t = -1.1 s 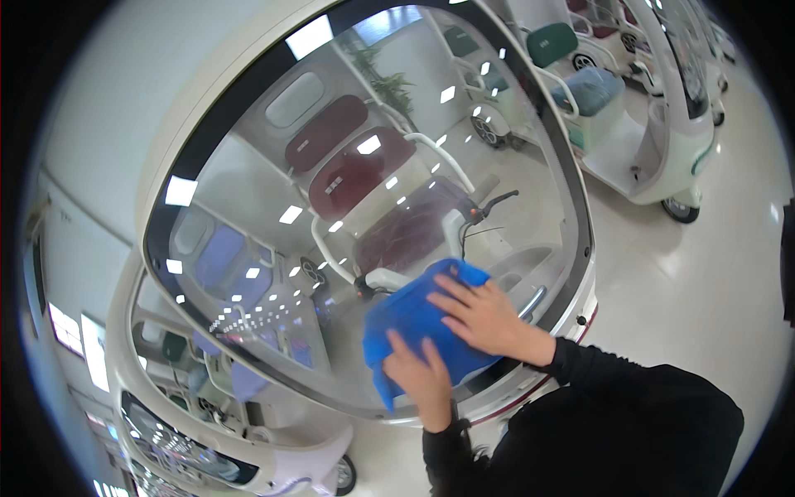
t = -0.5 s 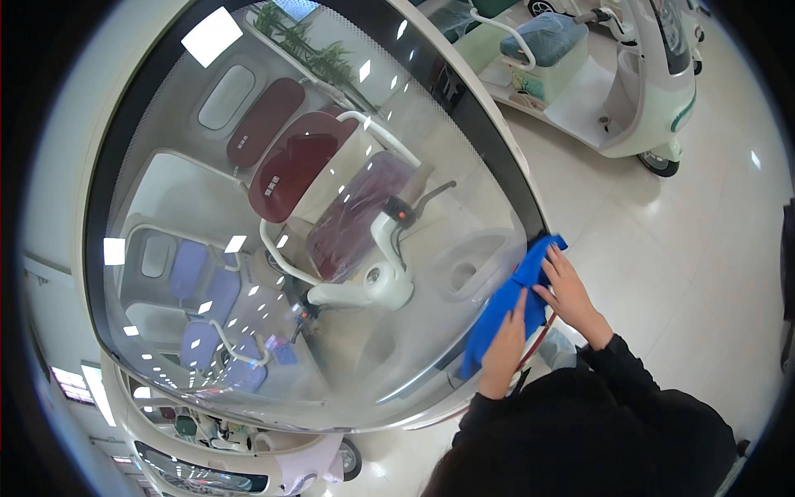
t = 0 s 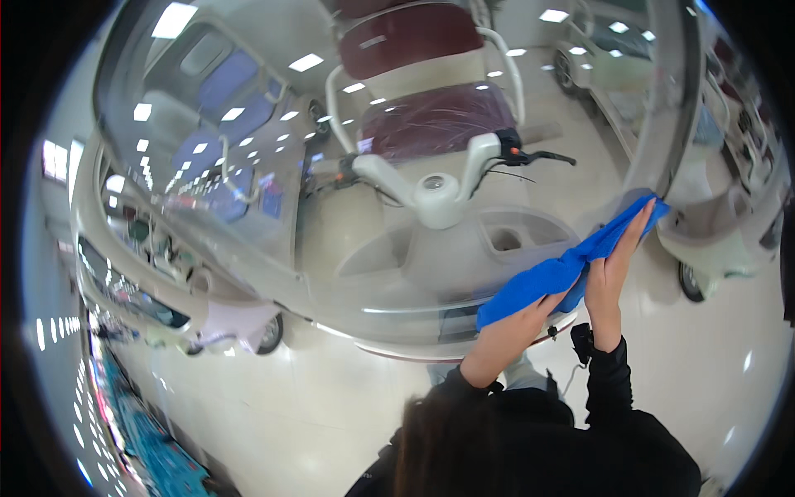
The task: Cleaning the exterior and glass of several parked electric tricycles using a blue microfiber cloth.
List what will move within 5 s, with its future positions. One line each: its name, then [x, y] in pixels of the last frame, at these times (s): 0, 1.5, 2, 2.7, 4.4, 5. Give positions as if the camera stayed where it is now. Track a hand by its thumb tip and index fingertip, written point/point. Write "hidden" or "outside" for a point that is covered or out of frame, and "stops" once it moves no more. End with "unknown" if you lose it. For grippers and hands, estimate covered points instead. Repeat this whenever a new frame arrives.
blue microfiber cloth: [566, 272] [213, 234] [525, 187] [593, 225] [247, 62] [591, 42]
left hand: [536, 301]/[563, 269] [245, 252]/[203, 232] [518, 225]/[514, 169] [531, 265]/[567, 233] [297, 164]/[229, 119] [583, 150]/[578, 71]
right hand: [592, 235]/[634, 199] [197, 218]/[150, 192] [551, 115]/[598, 36] [607, 174]/[652, 122] [183, 39]/[145, 14] unknown

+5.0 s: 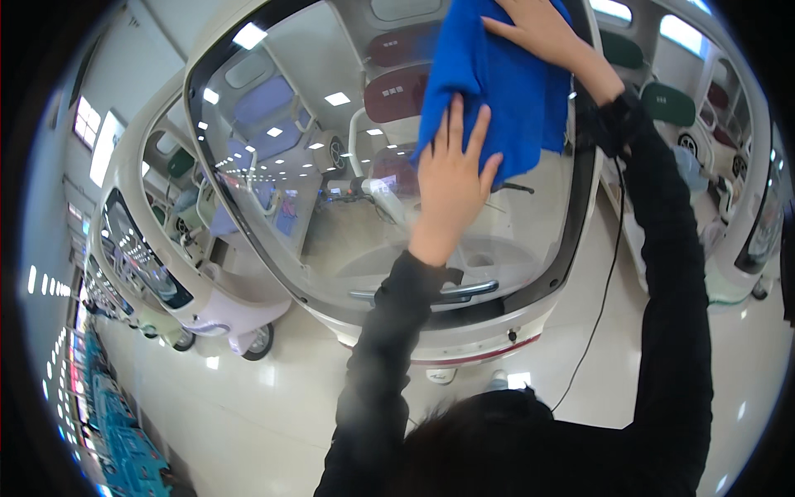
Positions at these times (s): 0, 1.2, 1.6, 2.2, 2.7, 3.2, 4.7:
blue microfiber cloth: [497, 87] [328, 271] [360, 322] [530, 232] [430, 142] [347, 290] [465, 319]
left hand: [495, 152]/[482, 104] [375, 317]/[348, 302] [413, 359]/[388, 345] [530, 296]/[522, 268] [436, 226]/[419, 185] [394, 328]/[366, 311] [461, 374]/[460, 344]
right hand: [487, 26]/outside [308, 265]/[274, 243] [355, 312]/[329, 299] [533, 212]/[539, 170] [396, 129]/[369, 78] [336, 290]/[305, 276] [461, 304]/[439, 286]

